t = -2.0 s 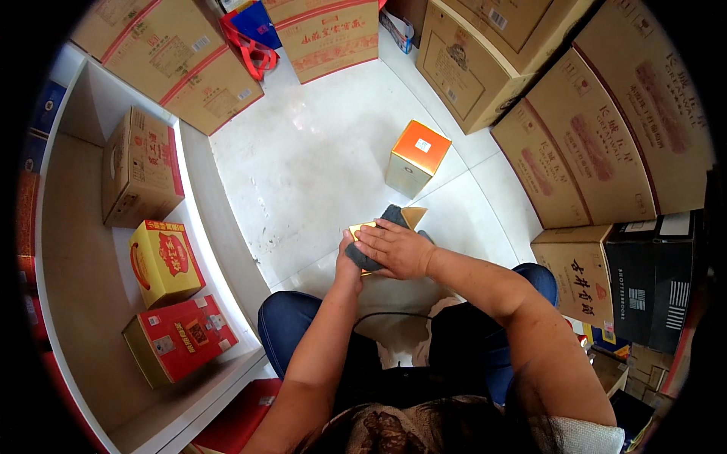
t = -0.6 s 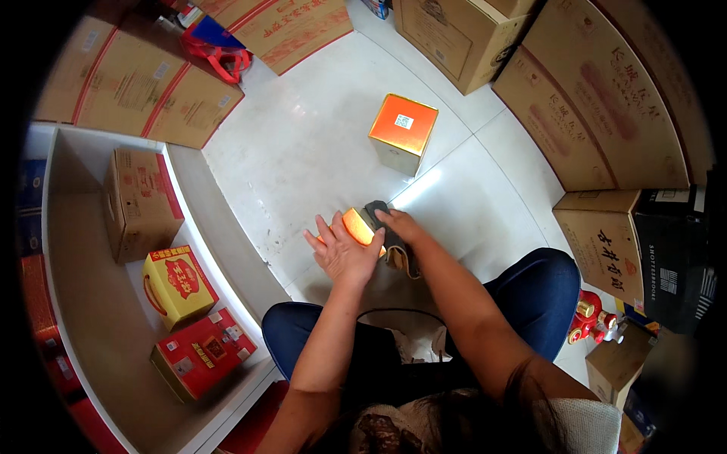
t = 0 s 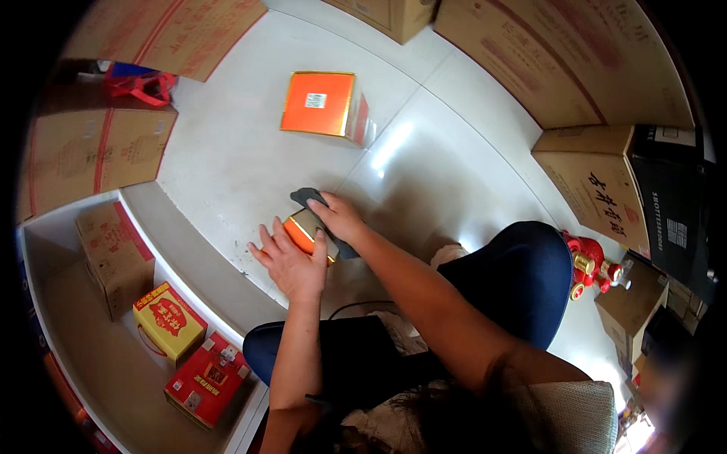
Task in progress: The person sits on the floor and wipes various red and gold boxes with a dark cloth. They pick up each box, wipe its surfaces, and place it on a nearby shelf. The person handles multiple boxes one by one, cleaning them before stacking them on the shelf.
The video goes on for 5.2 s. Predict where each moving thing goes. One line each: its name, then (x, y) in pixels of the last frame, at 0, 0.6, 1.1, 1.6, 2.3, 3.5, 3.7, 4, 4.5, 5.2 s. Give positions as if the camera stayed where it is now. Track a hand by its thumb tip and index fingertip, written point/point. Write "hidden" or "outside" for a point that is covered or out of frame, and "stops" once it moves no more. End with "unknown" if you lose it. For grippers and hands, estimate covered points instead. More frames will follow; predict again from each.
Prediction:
orange and gold box: (311, 233) (313, 236) (300, 242) (306, 241) (296, 250) (301, 238) (306, 236) stops
dark gray cloth with tan backing: (325, 220) (336, 221) (335, 230) (339, 213) (312, 224) (344, 229) (343, 224) (327, 225) (334, 219) (298, 230)
left hand: (319, 234)/(274, 219) (321, 239)/(278, 214) (321, 249)/(271, 223) (321, 259)/(279, 226) (301, 256)/(259, 242) (321, 256)/(266, 227) (322, 265)/(284, 215) (331, 263)/(291, 214) (332, 256)/(288, 217) (331, 261)/(281, 224)
right hand: (311, 203)/(311, 198) (331, 199)/(338, 195) (328, 205)/(333, 204) (336, 193)/(340, 196) (280, 261)/(270, 239) (348, 203)/(343, 209) (337, 195)/(333, 201) (314, 198)/(315, 206) (328, 195)/(328, 201) (287, 210)/(296, 217)

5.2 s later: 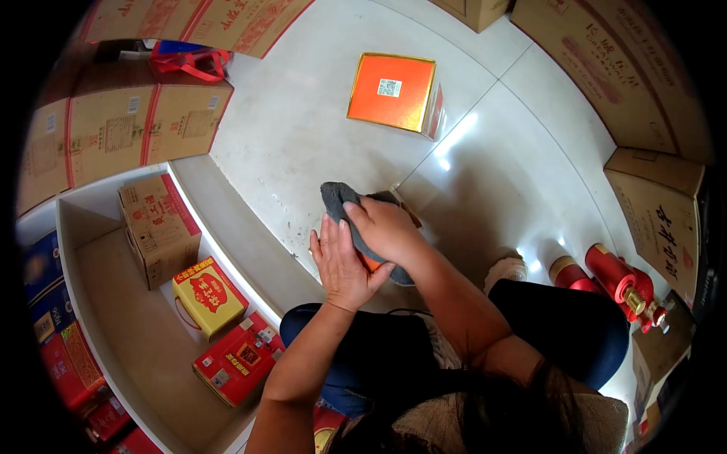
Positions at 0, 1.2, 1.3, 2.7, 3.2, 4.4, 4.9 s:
dark gray cloth with tan backing: (359, 225) (381, 213) (380, 215) (411, 206) (399, 211) (372, 202) (396, 199)
left hand: (391, 261)/(342, 218) (387, 254)/(347, 212) (388, 254)/(348, 212) (379, 256)/(359, 204) (376, 259)/(339, 198) (378, 258)/(343, 207) (382, 256)/(349, 208)
right hand: (350, 203)/(358, 209) (374, 185)/(378, 197) (371, 187)/(374, 197) (412, 176)/(408, 182) (391, 187)/(391, 192) (368, 175)/(368, 187) (397, 182)/(403, 193)

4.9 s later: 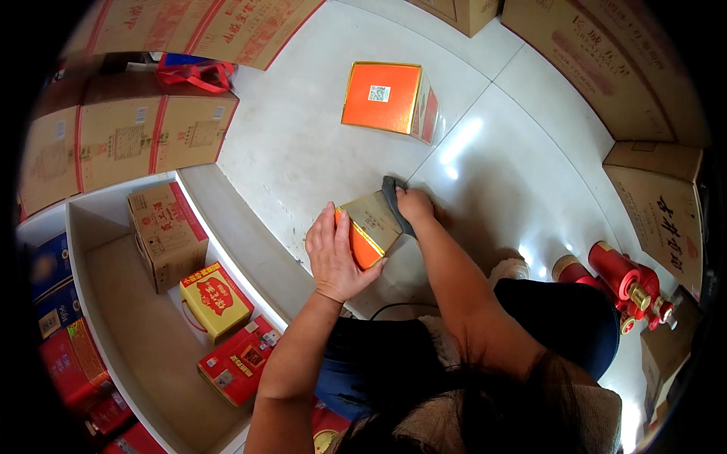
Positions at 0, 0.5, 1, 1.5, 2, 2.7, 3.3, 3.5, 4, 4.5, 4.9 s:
orange and gold box: (367, 229) (370, 226) (338, 206) (322, 208) stops
orange and gold box: (390, 101) (390, 101) (390, 101) (390, 101) (404, 106) (407, 162) (404, 165) (406, 165) (416, 157) (411, 157) (409, 160)
dark gray cloth with tan backing: (396, 204) (415, 222) (424, 204) (433, 187) (450, 174) (479, 137) (419, 145) (424, 145) (462, 154) hidden hidden
left hand: (380, 258)/(346, 210) (371, 255)/(349, 201) (344, 210)/(298, 171) (365, 166)/(343, 94) (392, 140)/(404, 66) (395, 152)/(363, 123) (368, 146)/(376, 135) (369, 144)/(377, 130) (386, 140)/(366, 124) (448, 157)/(399, 126) (441, 163)/(400, 128)
right hand: (397, 187)/(403, 198) (414, 192)/(420, 202) (428, 168)/(426, 183) (445, 152)/(435, 166) (471, 138)/(456, 153) (496, 108)/(476, 111) (393, 172)/(394, 147) (399, 148)/(400, 124) (448, 130)/(436, 130) unknown

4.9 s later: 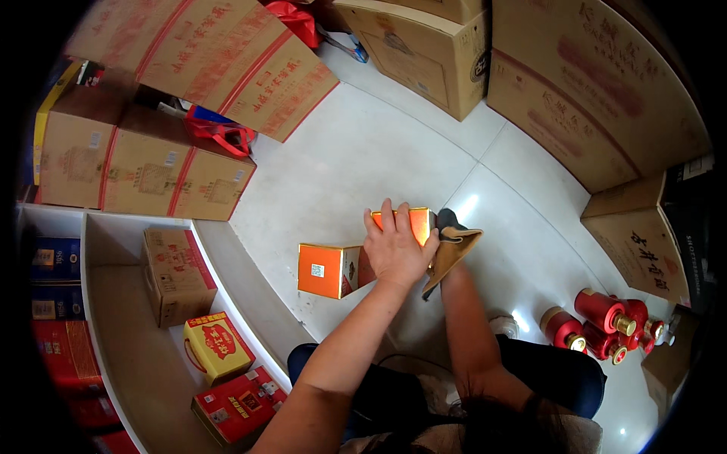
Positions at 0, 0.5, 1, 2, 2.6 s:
left hand: (431, 235)/(399, 206) (432, 235)/(401, 206) (429, 241)/(405, 207) (432, 259)/(412, 209) (426, 262)/(414, 216)

